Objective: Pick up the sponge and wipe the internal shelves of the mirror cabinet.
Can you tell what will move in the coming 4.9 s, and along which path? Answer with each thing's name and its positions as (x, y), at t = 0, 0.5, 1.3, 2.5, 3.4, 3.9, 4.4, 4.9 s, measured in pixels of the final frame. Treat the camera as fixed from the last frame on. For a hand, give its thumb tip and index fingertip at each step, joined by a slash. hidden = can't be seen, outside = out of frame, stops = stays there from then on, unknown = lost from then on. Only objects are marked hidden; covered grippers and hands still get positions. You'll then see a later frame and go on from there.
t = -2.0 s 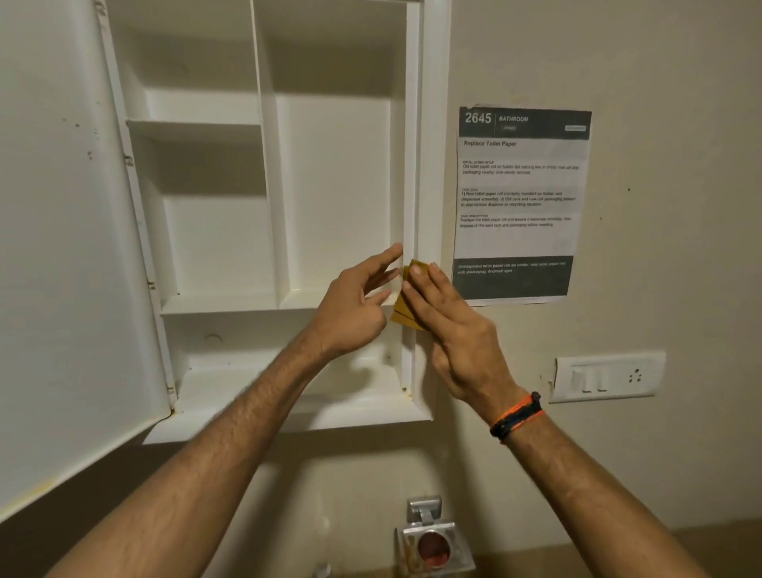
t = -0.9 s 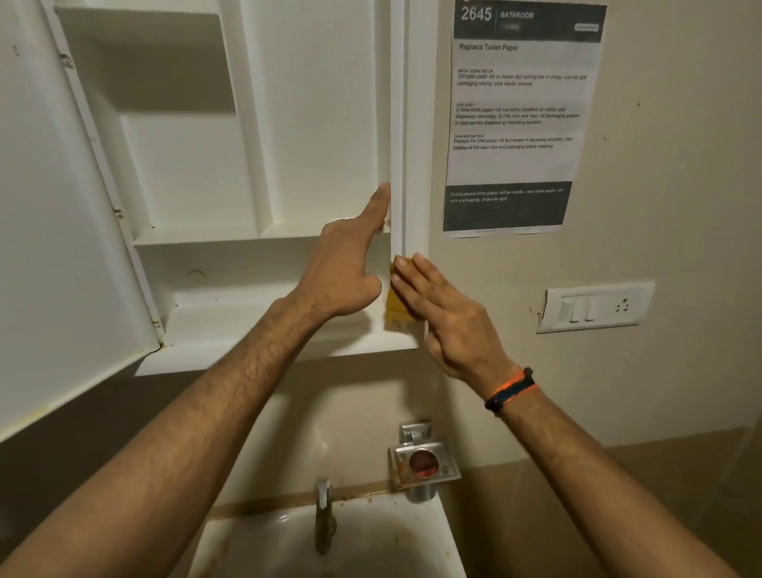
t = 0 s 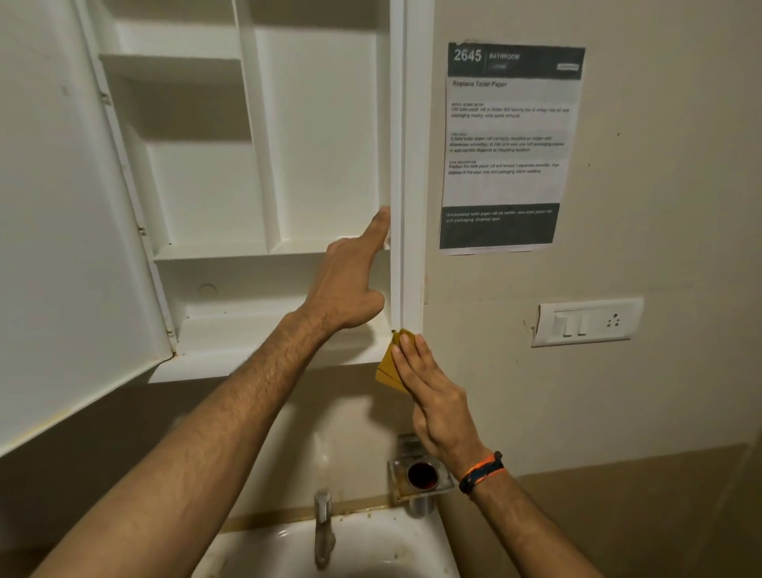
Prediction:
yellow sponge cloth: (394, 361) (419, 288) outside outside outside outside (403, 124) (402, 255)
left hand: (366, 297)/(384, 207) (359, 259)/(376, 178) (368, 81)/outside (384, 83)/outside (374, 90)/outside (373, 132)/(381, 36) (368, 216)/(394, 140) (379, 270)/(387, 200)
right hand: (434, 394)/(401, 343) (458, 318)/(429, 262) outside outside outside outside (388, 149)/(414, 77) (390, 275)/(410, 219)

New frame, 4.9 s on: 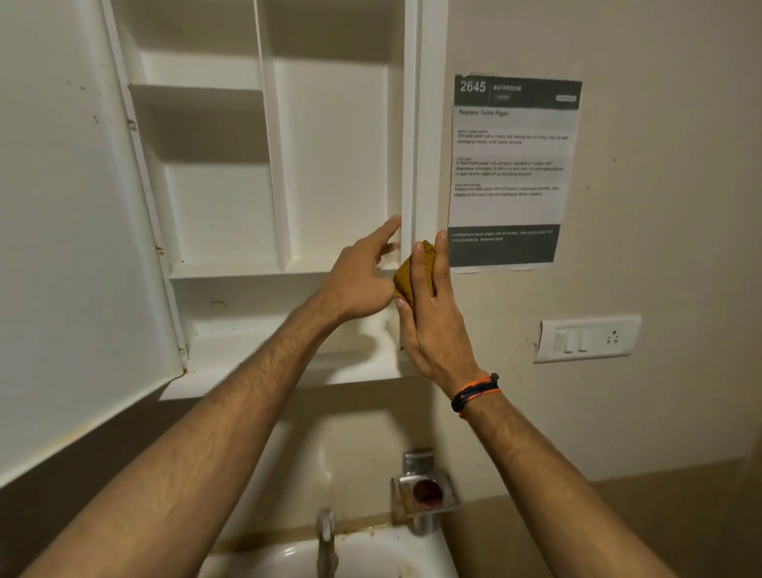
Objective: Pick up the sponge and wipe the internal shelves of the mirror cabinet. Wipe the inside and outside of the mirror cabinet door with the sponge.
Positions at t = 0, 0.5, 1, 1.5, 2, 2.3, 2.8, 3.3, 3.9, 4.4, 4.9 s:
yellow sponge cloth: (413, 274) (412, 357) (412, 401) (437, 358) (337, 289) (225, 228) (12, 26) outside outside outside hidden
white mirror cabinet door: (69, 214) (69, 214) (69, 214) (69, 214) (69, 214) (69, 214) (69, 214) (69, 214) outside outside outside
left hand: (392, 289)/(398, 221) (391, 305)/(396, 226) (390, 304)/(396, 226) (373, 309)/(388, 236) (230, 320)/(239, 234) (33, 264)/(53, 156) outside unknown
right hand: (401, 292)/(421, 239) (405, 377)/(418, 325) (410, 424)/(419, 368) (418, 370)/(435, 326) (323, 300)/(321, 288) (213, 227)/(212, 230) outside outside outside outside unknown

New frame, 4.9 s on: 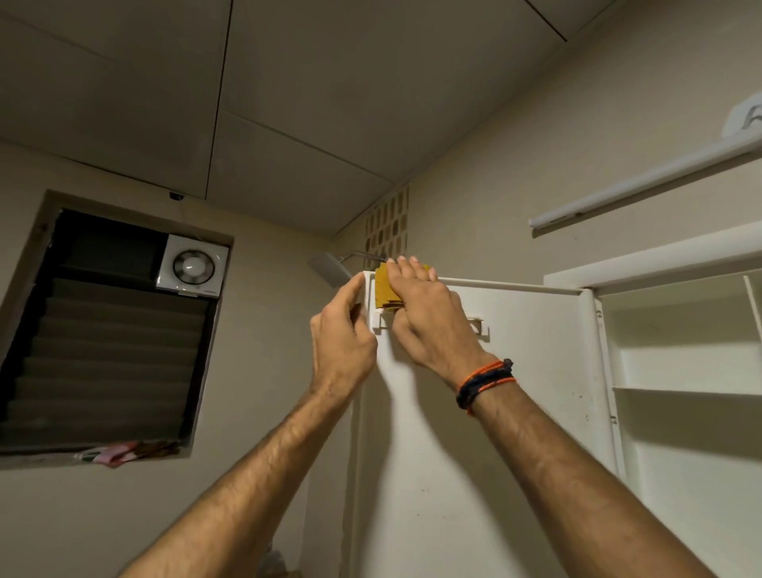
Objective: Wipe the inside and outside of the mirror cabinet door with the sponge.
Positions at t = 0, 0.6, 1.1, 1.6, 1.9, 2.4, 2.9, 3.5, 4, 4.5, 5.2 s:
yellow sponge cloth: (392, 286) (366, 297) (347, 394) (339, 548) outside outside outside outside outside outside outside
white mirror cabinet door: (486, 450) (479, 457) (478, 481) (478, 458) (486, 447) (490, 446) (489, 453) (491, 458) (492, 465) (491, 466) (488, 471)
left hand: (364, 305)/(365, 267) (340, 340)/(367, 334) (299, 385)/(364, 397) (288, 464)/(358, 492) (293, 519)/(355, 560) outside outside outside outside outside outside
right hand: (408, 309)/(392, 252) (384, 325)/(361, 266) (370, 423)/(346, 354) outside/(341, 500) outside outside outside outside outside outside outside

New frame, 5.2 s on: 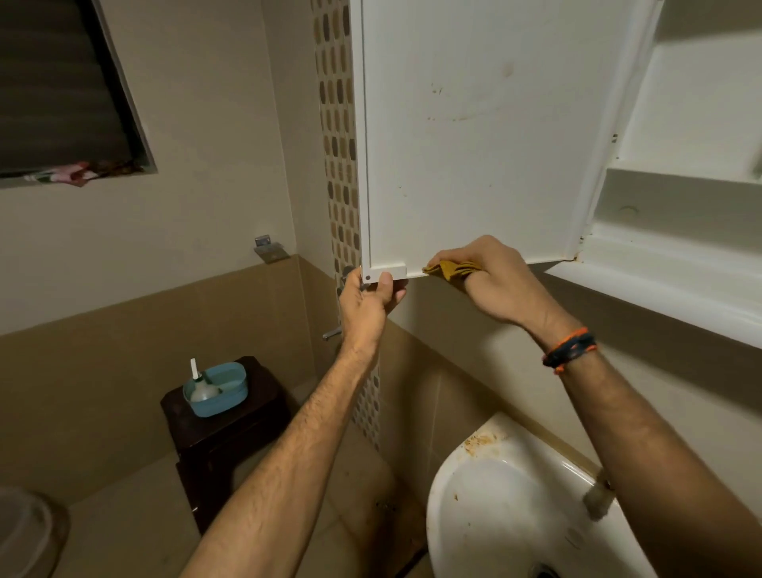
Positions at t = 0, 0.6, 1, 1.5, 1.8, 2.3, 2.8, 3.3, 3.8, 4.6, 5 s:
yellow sponge cloth: (454, 271) (442, 278) (428, 285) (477, 278) (456, 280) (533, 272) (541, 268) (565, 265) (554, 268) (569, 240) (609, 105)
white mirror cabinet door: (491, 95) (492, 90) (495, 84) (496, 83) (489, 84) (483, 86) (478, 86) (480, 81) (477, 83) (495, 52) (535, 41)
left hand: (387, 274)/(383, 267) (388, 274)/(384, 266) (388, 273)/(383, 273) (392, 275)/(394, 274) (413, 271)/(426, 281) (442, 275)/(438, 279) (465, 265)/(473, 267) (463, 264)/(472, 267) (460, 265)/(469, 268) (508, 261)/(512, 278) (529, 105)/(517, 88)
right hand: (460, 269)/(424, 271) (456, 291)/(434, 258) (438, 299)/(421, 273) (489, 289)/(473, 260) (464, 291)/(446, 271) (554, 283)/(534, 259) (558, 282)/(537, 261) (578, 260)/(560, 253) (571, 271)/(554, 252) (582, 251)/(557, 221) (622, 130)/(603, 74)

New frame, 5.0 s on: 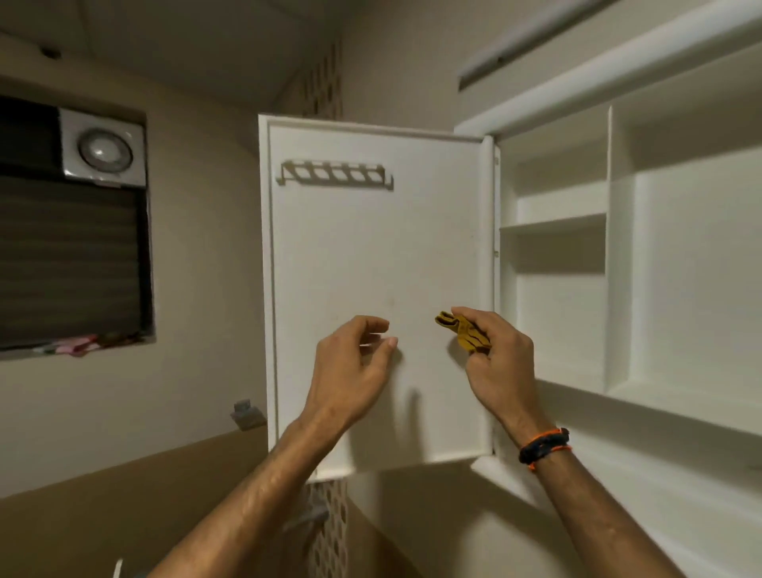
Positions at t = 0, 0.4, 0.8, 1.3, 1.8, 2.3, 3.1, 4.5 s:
yellow sponge cloth: (466, 331) (462, 210) (382, 159) (298, 159) (416, 165) (455, 168) (445, 213) (297, 251)
white mirror cabinet door: (383, 298) (383, 298) (383, 282) (382, 278) (378, 279) (377, 281) (376, 291) (372, 300)
left hand: (393, 336)/(388, 321) (340, 214)/(338, 186) (285, 176)/(264, 133) (274, 195)/(256, 139) (272, 194)/(254, 139) (262, 203)/(259, 173) (262, 208)/(257, 178) (264, 245)/(258, 213)
right hand: (481, 349)/(454, 310) (477, 227)/(458, 179) (394, 166)/(374, 123) (307, 168)/(287, 149) (434, 180)/(405, 141) (445, 197)/(449, 145) (428, 239)/(444, 192) (286, 288)/(283, 231)

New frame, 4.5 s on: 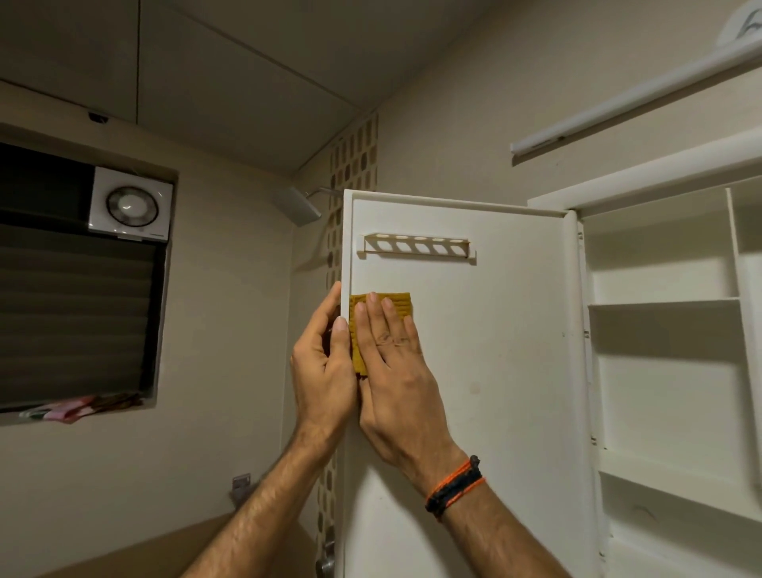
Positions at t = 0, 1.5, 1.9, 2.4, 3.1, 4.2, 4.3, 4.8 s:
yellow sponge cloth: (379, 328) (551, 356) (484, 358) (379, 366) (422, 404) (535, 425) (503, 428) (380, 433)
left hand: (339, 319)/(335, 283) (339, 325)/(333, 291) (339, 325)/(333, 291) (337, 324)/(333, 292) (339, 374)/(330, 339) stops
right hand: (364, 370)/(363, 305) (542, 389)/(547, 332) (469, 395)/(481, 334) (355, 417)/(364, 347) (416, 443)/(416, 379) (518, 461)/(532, 400) (486, 467)/(501, 403) (347, 492)/(364, 418)

